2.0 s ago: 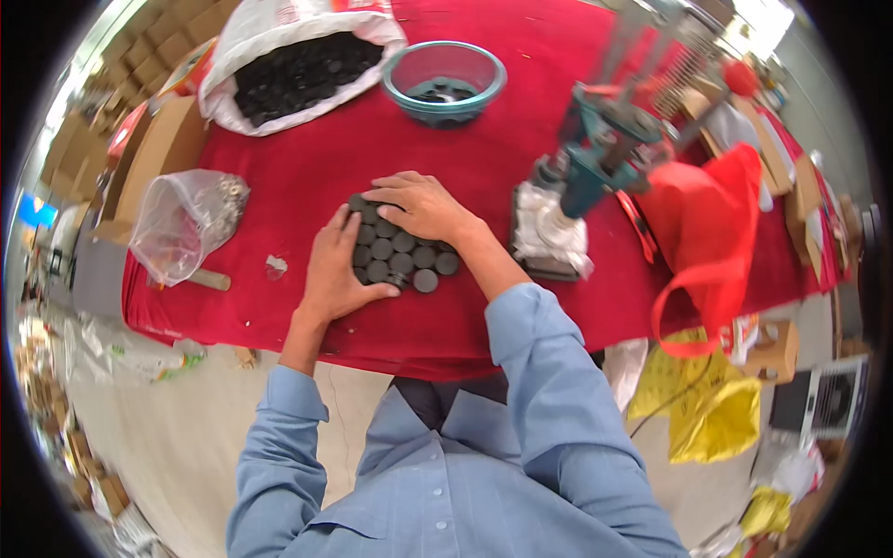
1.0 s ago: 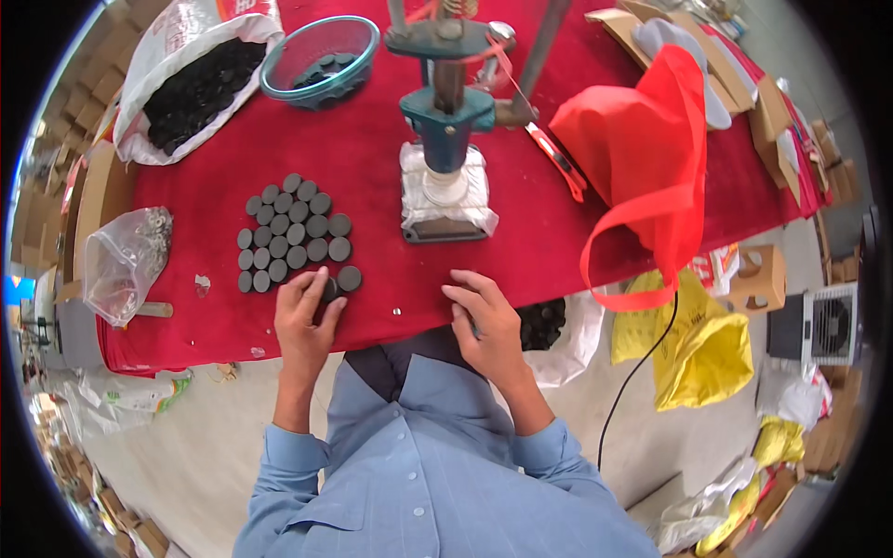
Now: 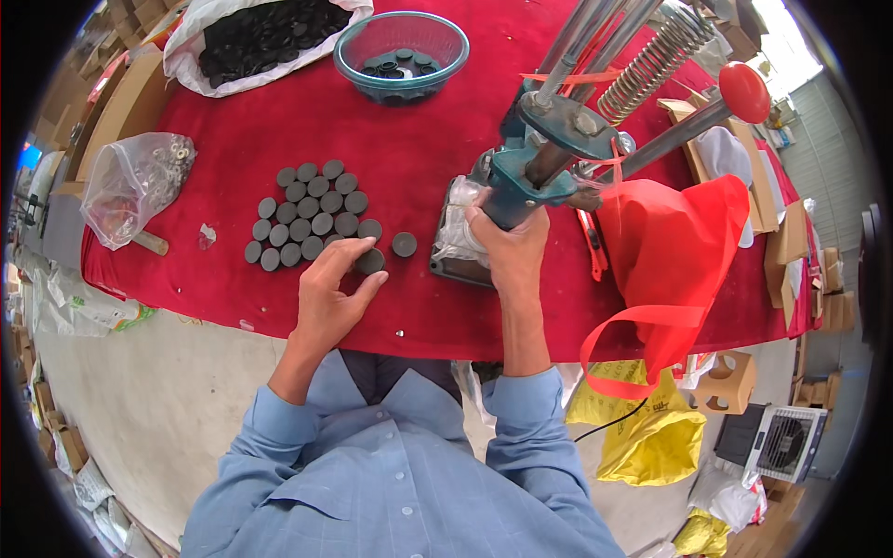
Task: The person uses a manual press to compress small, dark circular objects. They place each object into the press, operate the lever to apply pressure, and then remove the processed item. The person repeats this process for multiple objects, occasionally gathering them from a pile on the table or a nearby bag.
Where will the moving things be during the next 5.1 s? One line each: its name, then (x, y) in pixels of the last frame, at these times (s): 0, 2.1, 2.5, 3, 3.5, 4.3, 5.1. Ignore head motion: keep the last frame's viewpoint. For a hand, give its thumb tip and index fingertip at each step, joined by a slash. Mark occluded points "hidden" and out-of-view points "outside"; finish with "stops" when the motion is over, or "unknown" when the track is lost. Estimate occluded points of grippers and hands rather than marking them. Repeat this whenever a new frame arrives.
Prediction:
press lever with red ball knob: (677, 135) (579, 292) (601, 281) (654, 236) (582, 281) (648, 236) (614, 273)
dark round disc: (403, 244) (413, 243) (456, 240) (470, 238) (500, 273) (547, 329) (547, 329)
dark round disc: (370, 261) hidden (355, 260) (355, 260) (349, 271) (468, 239) hidden
dark round disc: (370, 230) (370, 230) (370, 230) (370, 230) (370, 230) (370, 230) (403, 246)
left hand: (382, 275)/(374, 240) (416, 253)/(413, 221) (455, 251)/(449, 206) (484, 246)/(478, 196) (363, 282)/(362, 255) (491, 246)/(471, 187) (410, 254)/(407, 226)
right hand: (468, 212)/(480, 200) (569, 436)/(564, 411) (623, 414)/(608, 387) (764, 262)/(719, 232) (574, 436)/(571, 398) (761, 269)/(709, 236) (666, 411)/(636, 340)

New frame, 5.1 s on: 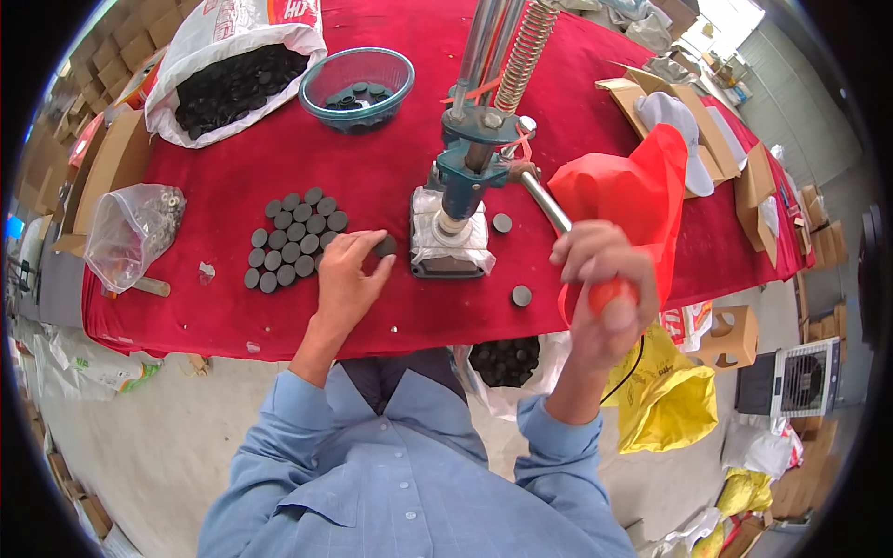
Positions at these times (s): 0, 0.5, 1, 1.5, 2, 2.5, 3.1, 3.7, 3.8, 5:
press lever with red ball knob: (555, 218) (567, 177) (546, 235) (576, 158) (544, 245) (573, 193) (565, 212) (554, 234) (545, 243) (568, 198)
dark round disc: (382, 246) (434, 234) hidden hidden hidden hidden hidden hidden hidden hidden
dark round disc: (338, 220) (338, 220) (334, 226) (434, 233) hidden hidden hidden hidden hidden hidden
dark round disc: (331, 242) (331, 242) (331, 242) (331, 242) (359, 243) (389, 244) (435, 227) hidden hidden hidden
dark round disc: (326, 205) (326, 205) (326, 205) (326, 205) (326, 205) (326, 205) (326, 205) (326, 205) (326, 205) (439, 230)
left hand: (391, 258)/(384, 233) (450, 239)/(437, 203) (345, 244)/(342, 218) (449, 243)/(434, 200) (376, 251)/(366, 228) (401, 253)/(385, 209) (449, 240)/(430, 190) (429, 232)/(418, 194) (398, 225)/(391, 194) (456, 238)/(439, 194)
right hand: (623, 306)/(586, 265) (666, 176)/(610, 173) (576, 367)/(553, 316) (657, 115)/(600, 132) (571, 372)/(543, 325) (659, 223)/(597, 204) (634, 284)/(586, 253) (590, 353)/(551, 304) (575, 365)/(541, 319) (649, 256)/(593, 234)

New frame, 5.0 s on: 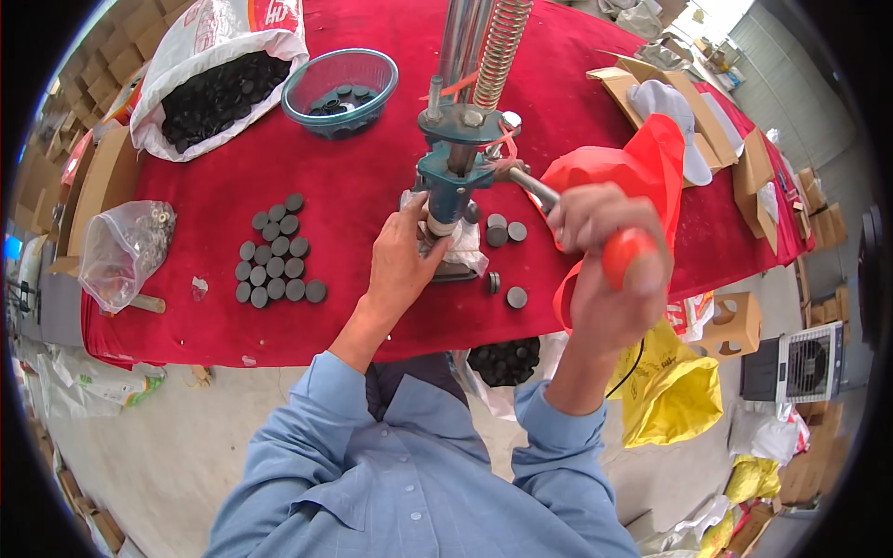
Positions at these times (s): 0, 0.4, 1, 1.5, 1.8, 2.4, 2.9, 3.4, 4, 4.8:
press lever with red ball knob: (553, 199) (536, 243) (556, 158) (530, 236) (537, 237) (560, 155) (534, 235) (547, 210) (571, 116) (558, 141)
dark round disc: (315, 292) (317, 288) (416, 241) hidden hidden hidden hidden hidden hidden hidden
dark round disc: (294, 289) (294, 289) (294, 289) (294, 289) (290, 293) (417, 241) hidden hidden hidden hidden
dark round disc: (294, 268) (294, 268) (294, 268) (294, 268) (294, 268) (294, 268) (294, 268) (296, 273) (299, 283) (430, 234)
left hand: (445, 241)/(425, 196) (331, 305)/(325, 278) (422, 250)/(400, 201) (416, 251)/(399, 220) (307, 303)/(300, 282) (434, 249)/(417, 203) (388, 246)/(374, 222) (301, 280)/(293, 259) (305, 291)/(292, 272) (454, 239)/(422, 193)
right hand: (642, 261)/(582, 236) (572, 375)/(535, 322) (648, 108)/(579, 137) (578, 368)/(539, 321) (584, 368)/(543, 311) (656, 103)/(578, 128) (582, 375)/(540, 319) (631, 305)/(566, 261) (615, 26)/(554, 78) (641, 69)/(569, 98)

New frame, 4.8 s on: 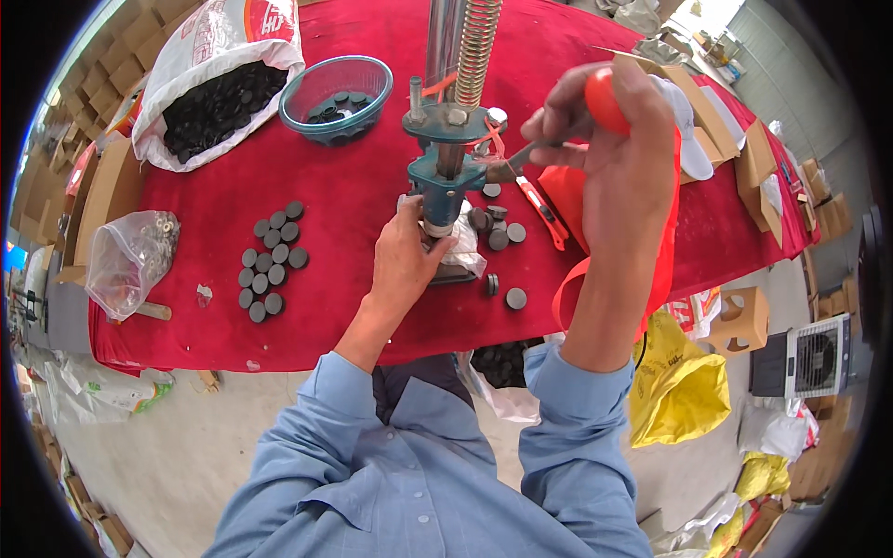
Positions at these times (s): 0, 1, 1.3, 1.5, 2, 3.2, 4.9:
press lever with red ball knob: (544, 139) (522, 239) (533, 228) (546, 174) (544, 177) (549, 159) (545, 177)
dark round disc: (299, 258) (311, 266) (314, 268) (390, 251) (420, 240) hidden hidden
dark round disc: (294, 209) (294, 209) (294, 209) (294, 209) (294, 209) (424, 235) hidden
dark round disc: (278, 219) (278, 219) (278, 219) (278, 219) (278, 219) (278, 219) (422, 234)
left hand: (454, 242)/(420, 197) (329, 258)/(316, 238) (329, 275)/(313, 249) (400, 261)/(379, 223) (443, 242)/(423, 201) (445, 241)/(419, 195) (443, 240)/(420, 194)
right hand: (625, 61)/(555, 96) (565, 375)/(527, 331) (598, 337)/(562, 277) (648, 159)/(582, 142) (653, 179)/(585, 164) (634, 105)/(576, 128) (638, 149)/(573, 173)

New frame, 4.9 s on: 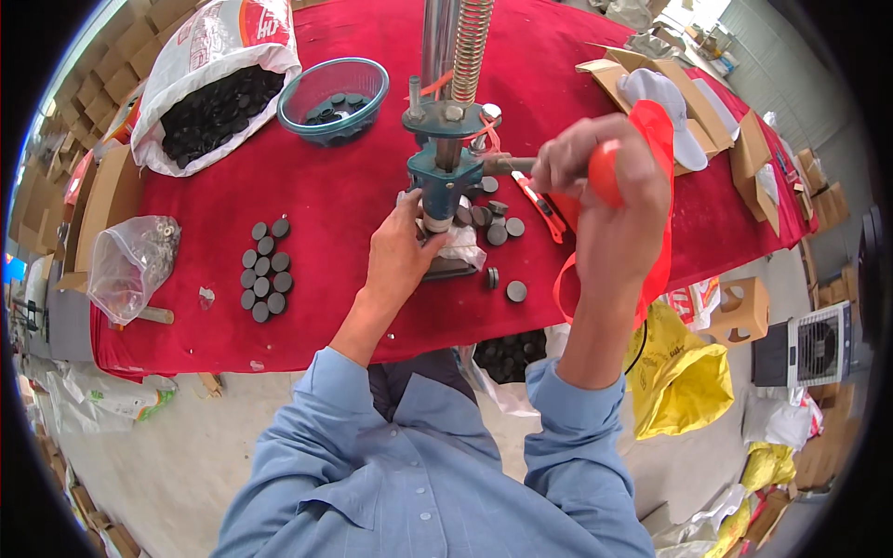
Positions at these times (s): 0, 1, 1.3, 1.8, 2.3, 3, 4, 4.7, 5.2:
press lever with red ball knob: (541, 166) (540, 162) (543, 150) (525, 231) (544, 186) (529, 219) (546, 135) (526, 231) (527, 227)
dark round disc: (280, 227) (413, 235) (424, 235) hidden hidden hidden hidden hidden hidden
dark round disc: (260, 230) (260, 230) (260, 230) (293, 228) (325, 227) hidden hidden hidden hidden
dark round disc: (265, 246) (265, 246) (265, 246) (265, 246) (265, 246) (265, 246) (431, 228) hidden hidden
dark round disc: (282, 282) (282, 282) (282, 282) (282, 282) (282, 282) (282, 282) (282, 282) (293, 293) (343, 272)
left hand: (443, 236)/(420, 192) (419, 245)/(400, 196) (442, 238)/(419, 190) (311, 217)/(297, 201) (341, 233)/(324, 203) (383, 234)/(364, 209) (442, 237)/(418, 188) (307, 301)/(294, 275) (356, 276)/(342, 241)
right hand: (629, 136)/(568, 163) (634, 125)/(566, 157) (631, 101)/(563, 135) (571, 348)/(534, 318) (638, 214)/(567, 211) (600, 312)/(550, 282) (619, 57)/(559, 106) (570, 351)/(528, 313) (579, 343)/(534, 304)

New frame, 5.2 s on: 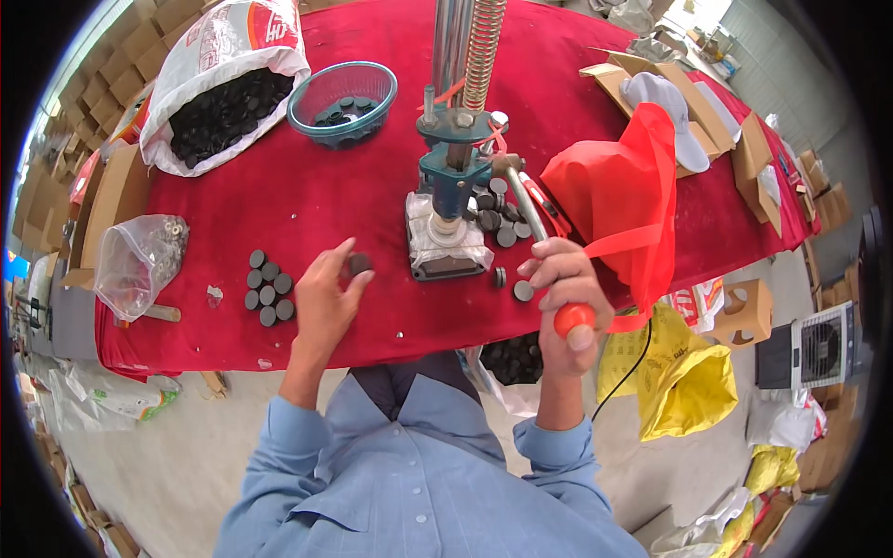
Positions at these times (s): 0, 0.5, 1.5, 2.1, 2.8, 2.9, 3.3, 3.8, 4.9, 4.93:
press lever with red ball knob: (534, 223) (545, 163) (548, 166) (533, 211) (546, 172) (550, 162) (559, 136) (548, 173) (546, 192) (546, 182)
dark round disc: (357, 265) (432, 225) hidden hidden hidden hidden hidden hidden hidden hidden
dark round disc: (257, 258) (257, 258) (375, 239) (424, 229) hidden hidden hidden hidden hidden hidden
dark round disc: (283, 283) (283, 283) (283, 283) (283, 283) (296, 282) (310, 282) (440, 227) hidden hidden hidden
dark round disc: (269, 271) (269, 271) (269, 271) (269, 271) (269, 271) (269, 271) (269, 271) (269, 271) (405, 234) (413, 230)
left hand: (365, 276)/(350, 241) (447, 234)/(431, 195) (383, 248)/(367, 213) (438, 237)/(419, 200) (296, 286)/(286, 263) (310, 286)/(301, 263) (425, 247)/(415, 212) (433, 237)/(415, 206) (413, 245)/(394, 207) (420, 241)/(403, 202)
right hand: (586, 334)/(541, 299) (633, 149)/(573, 173) (631, 143)/(569, 170) (598, 311)/(550, 285) (629, 171)/(565, 186) (628, 132)/(564, 159) (607, 69)/(560, 106) (622, 185)/(560, 198) (624, 247)/(563, 233) (629, 214)/(565, 213)

